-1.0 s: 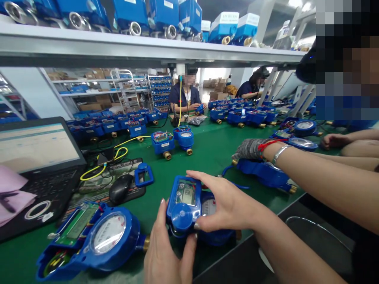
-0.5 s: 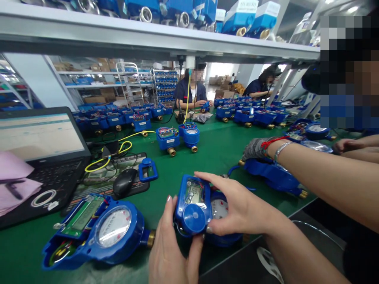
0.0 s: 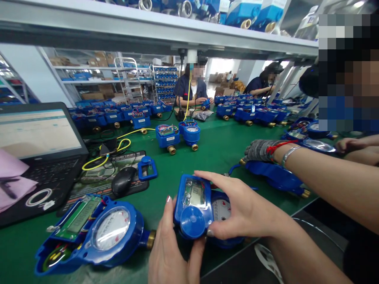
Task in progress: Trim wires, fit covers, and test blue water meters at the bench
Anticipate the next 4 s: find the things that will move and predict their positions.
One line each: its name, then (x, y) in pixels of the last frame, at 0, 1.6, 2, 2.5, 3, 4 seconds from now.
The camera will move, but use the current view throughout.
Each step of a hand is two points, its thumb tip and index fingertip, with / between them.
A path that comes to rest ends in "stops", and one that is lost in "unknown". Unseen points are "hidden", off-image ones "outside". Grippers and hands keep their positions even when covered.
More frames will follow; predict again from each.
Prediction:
blue water meter: (210, 213) (210, 214) (210, 215) (208, 219) (208, 215) (221, 244)
blue meter cover with clear window: (194, 205) (193, 205) (194, 205) (191, 196) (200, 189) (236, 270)
left hand: (187, 229)/(166, 199) (188, 230)/(173, 201) (188, 229)/(174, 201) (180, 220)/(165, 194) (183, 198)/(173, 175) outside/(179, 205)
right hand: (210, 227)/(194, 174) (211, 224)/(195, 175) (210, 223)/(197, 177) (206, 180)/(203, 182) (219, 177)/(201, 173) (268, 214)/(225, 184)

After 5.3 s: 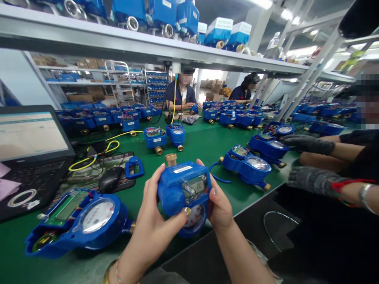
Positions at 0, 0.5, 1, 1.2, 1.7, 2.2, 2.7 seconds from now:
blue meter cover with clear window: (188, 192) (196, 201) (204, 209) (205, 208) (188, 186) (173, 181) (186, 161)
right hand: (211, 186)/(196, 164) (218, 186)/(195, 174) (222, 186)/(193, 180) (222, 185)/(194, 179) (214, 174)/(192, 173) (179, 180)/(180, 177) (191, 168)/(187, 152)

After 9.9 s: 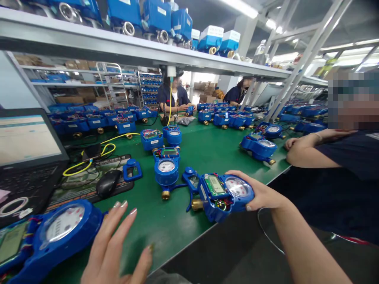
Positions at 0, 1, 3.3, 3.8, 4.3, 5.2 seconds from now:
blue meter cover with clear window: (191, 178) (191, 178) (202, 173) (205, 169) (133, 223) (129, 224)
blue water meter: (225, 195) (164, 227) (147, 248) (151, 252) (151, 260) (153, 258)
left hand: (144, 243)/(136, 213) (139, 240)/(129, 215) (133, 235)/(123, 214) (137, 237)/(130, 211) (139, 237)/(131, 211) (142, 242)/(131, 211)
right hand: (248, 209)/(227, 174) (195, 194)/(179, 189) (198, 179)/(209, 171) (202, 175)/(211, 164) (170, 229)/(145, 194) (165, 228)/(140, 200)

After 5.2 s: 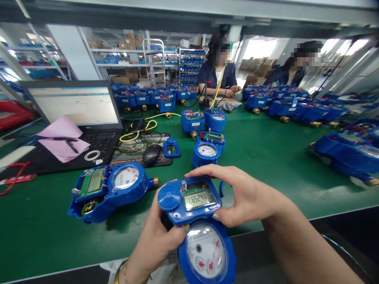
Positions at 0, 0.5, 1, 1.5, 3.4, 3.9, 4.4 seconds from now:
blue meter cover with clear window: (189, 198) (192, 199) (193, 201) (191, 200) (192, 188) (206, 206) (232, 239)
blue water meter: (200, 235) (202, 234) (201, 227) (197, 225) (205, 218) (210, 219) (217, 222)
left hand: (192, 217)/(176, 184) (193, 223)/(172, 181) (190, 223)/(173, 182) (196, 216)/(170, 182) (173, 190)/(174, 187) unknown
right hand: (214, 212)/(189, 176) (217, 214)/(192, 177) (216, 213)/(194, 177) (209, 219)/(190, 175) (201, 196)/(195, 186) unknown

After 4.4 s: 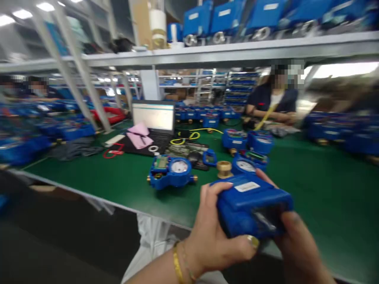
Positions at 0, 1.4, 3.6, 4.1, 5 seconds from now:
blue meter cover with clear window: (264, 219) (266, 233) (265, 208) (232, 194) (217, 177)
blue water meter: (252, 205) (250, 210) (246, 190) (222, 186) (215, 182)
right hand: (260, 212)/(237, 182) (313, 210)/(263, 180) (294, 206)/(258, 176) (222, 244)/(251, 176) (209, 197)/(233, 163)

